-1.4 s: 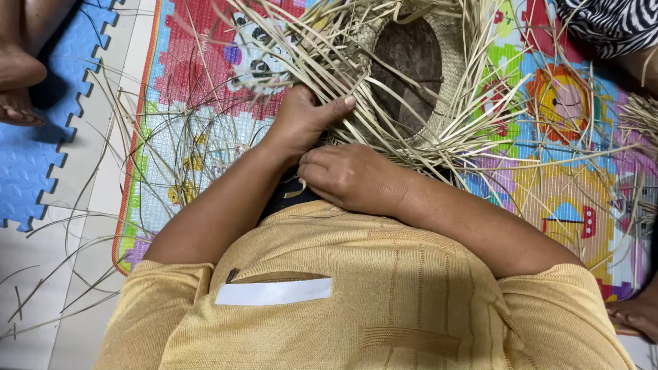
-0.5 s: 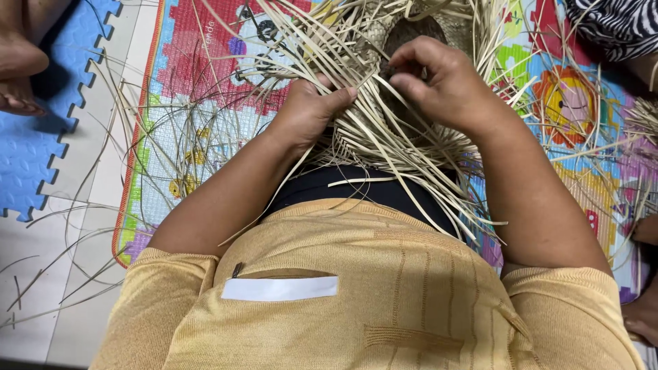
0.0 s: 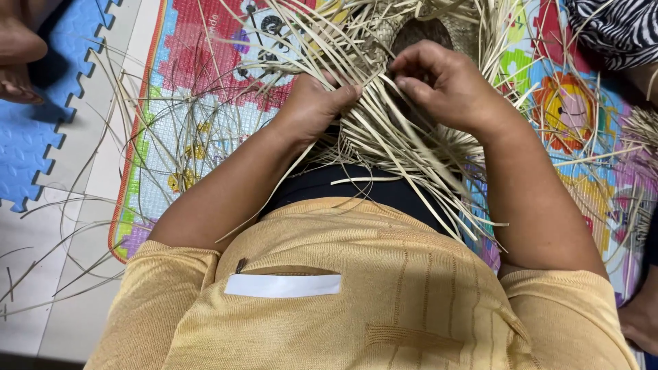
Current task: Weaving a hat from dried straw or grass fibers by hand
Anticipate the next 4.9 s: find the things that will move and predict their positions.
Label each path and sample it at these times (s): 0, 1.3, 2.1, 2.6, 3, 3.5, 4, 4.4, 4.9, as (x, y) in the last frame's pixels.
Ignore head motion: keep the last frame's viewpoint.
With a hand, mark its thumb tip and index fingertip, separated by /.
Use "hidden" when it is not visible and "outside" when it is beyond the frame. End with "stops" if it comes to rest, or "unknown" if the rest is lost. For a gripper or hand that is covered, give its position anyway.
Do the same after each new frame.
partly woven straw hat on a wooden form: (413, 74) (420, 69) (421, 70) (423, 69) (425, 69) (421, 70) (431, 71) stops
left hand: (363, 90)/(361, 89) (369, 87)/(369, 78) (365, 87)/(357, 79) (374, 81)/(370, 86) (378, 72)/(373, 71) (383, 69)/(377, 58) (382, 65)/(378, 83) (379, 71)/(372, 71) (382, 71)/(377, 61)
right hand: (400, 82)/(394, 70) (374, 93)/(379, 98) (361, 50)/(355, 44) (380, 68)/(370, 71) (390, 96)/(382, 86) (377, 80)/(367, 67) (377, 64)/(379, 60) (386, 47)/(382, 52) (386, 92)/(388, 78)

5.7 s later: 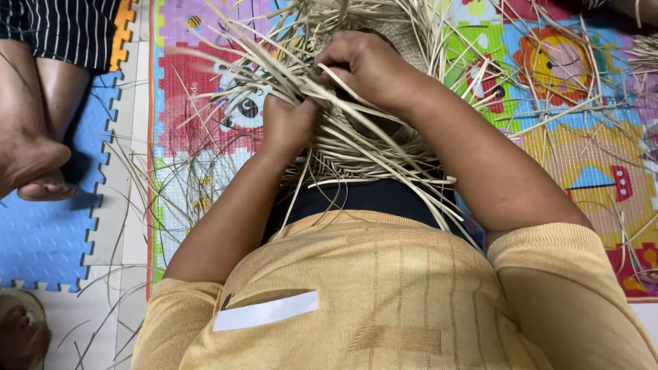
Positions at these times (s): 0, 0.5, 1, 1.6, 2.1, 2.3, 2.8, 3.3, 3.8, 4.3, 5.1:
partly woven straw hat on a wooden form: (368, 80) (373, 82) (373, 79) (372, 82) (369, 80) (367, 81) (364, 82) (363, 80) (358, 84) (351, 85) (353, 87)
left hand: (328, 85)/(330, 78) (319, 101)/(323, 95) (312, 110)/(318, 91) (331, 93)/(325, 95) (328, 87)/(325, 88) (324, 83)/(325, 99) (273, 73)/(264, 65) (211, 75)/(241, 66) (201, 117)/(216, 120) (304, 121)/(304, 124) (304, 116)/(296, 129)
right hand: (321, 77)/(316, 68) (322, 84)/(321, 81) (351, 98)/(331, 97) (322, 91)/(328, 100) (330, 141)/(323, 146) (360, 147)/(338, 151) (360, 154)/(339, 154) (347, 159)/(336, 162) (447, 165)/(416, 145) (332, 133)/(330, 127) (282, 228)/(267, 220)

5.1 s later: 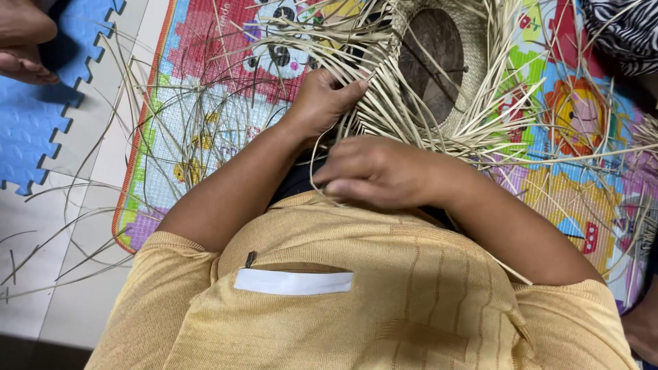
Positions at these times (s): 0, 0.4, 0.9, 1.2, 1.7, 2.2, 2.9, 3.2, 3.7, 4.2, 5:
left hand: (368, 83)/(356, 94) (359, 93)/(358, 104) (353, 93)/(360, 94) (354, 97)/(364, 100) (355, 98)/(356, 96) (359, 89)/(359, 102) (362, 90)/(364, 96) (366, 80)/(372, 83) (365, 79)/(369, 82) (369, 73)/(370, 82) (372, 73)/(363, 82)
right hand: (330, 193)/(310, 181) (391, 94)/(399, 88) (390, 104)/(399, 81) (388, 97)/(376, 65) (356, 91)/(360, 81) (369, 109)/(361, 96) (368, 79)/(359, 80) (377, 107)/(364, 91) (373, 84)/(362, 67) (378, 98)/(366, 84) (362, 78)/(361, 57)

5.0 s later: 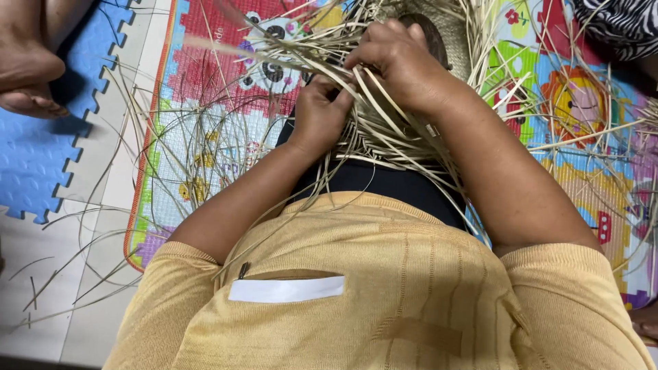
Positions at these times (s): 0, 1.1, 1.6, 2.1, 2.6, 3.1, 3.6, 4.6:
left hand: (357, 84)/(350, 93) (361, 79)/(359, 75) (357, 73)/(357, 78) (360, 76)/(359, 82) (360, 60)/(355, 77) (375, 69)/(357, 102) (374, 65)/(329, 68) (376, 58)/(370, 54)
right hand: (347, 89)/(344, 70) (362, 73)/(358, 59) (376, 89)/(362, 80) (362, 38)/(379, 51) (363, 149)/(364, 136) (369, 143)/(358, 124) (473, 179)/(462, 181) (391, 55)/(376, 41)

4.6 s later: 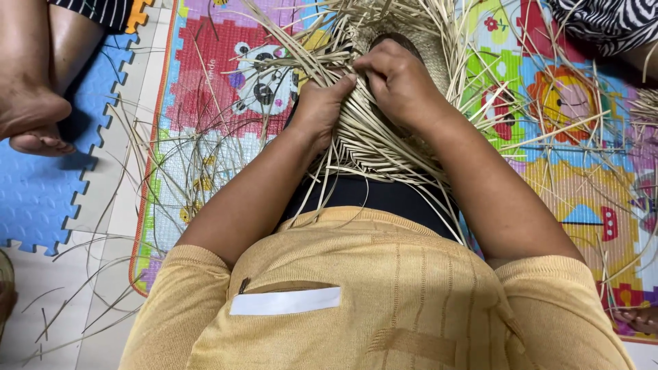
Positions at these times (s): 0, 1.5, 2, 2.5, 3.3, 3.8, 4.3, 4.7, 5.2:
left hand: (356, 74)/(352, 71) (358, 72)/(356, 63) (358, 73)/(350, 72) (351, 67)/(345, 68) (360, 63)/(340, 65) (347, 83)/(338, 94) (341, 102)/(337, 108) (333, 107)/(330, 114) (330, 112)/(327, 115)
right hand: (370, 71)/(354, 59) (270, 215)/(273, 211) (257, 240)/(219, 231) (372, 116)/(367, 100) (361, 94)/(357, 83) (321, 136)/(318, 131) (347, 118)/(339, 114) (383, 91)/(376, 82) (378, 99)/(373, 75)

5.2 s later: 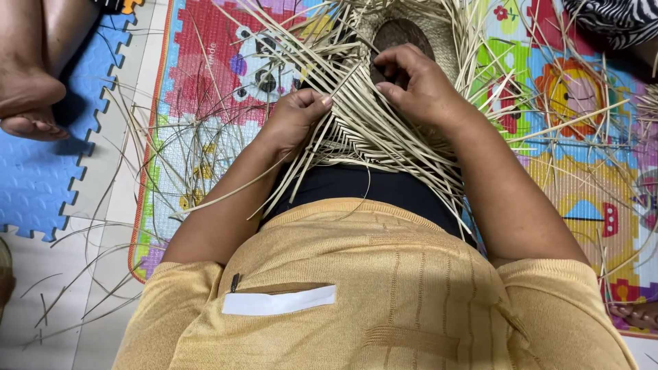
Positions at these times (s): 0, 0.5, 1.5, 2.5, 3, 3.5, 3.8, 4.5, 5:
partly woven straw hat on a wooden form: (401, 74) (399, 74) (396, 68) (397, 73) (405, 69) (409, 72) (410, 76) (416, 76) (410, 75)
left hand: (331, 101)/(328, 104) (332, 99)/(333, 98) (330, 97)/(331, 107) (335, 90)/(337, 98) (337, 83)/(337, 96) (338, 87)/(332, 100) (342, 85)/(341, 91) (351, 84)/(352, 79) (347, 76)/(349, 80)
right hand: (381, 89)/(376, 64) (381, 114)/(371, 56) (331, 94)/(335, 98) (336, 87)/(327, 70) (343, 84)/(344, 85) (333, 77)/(341, 76) (349, 80)/(345, 75) (344, 72)/(354, 79) (361, 61)/(347, 65)

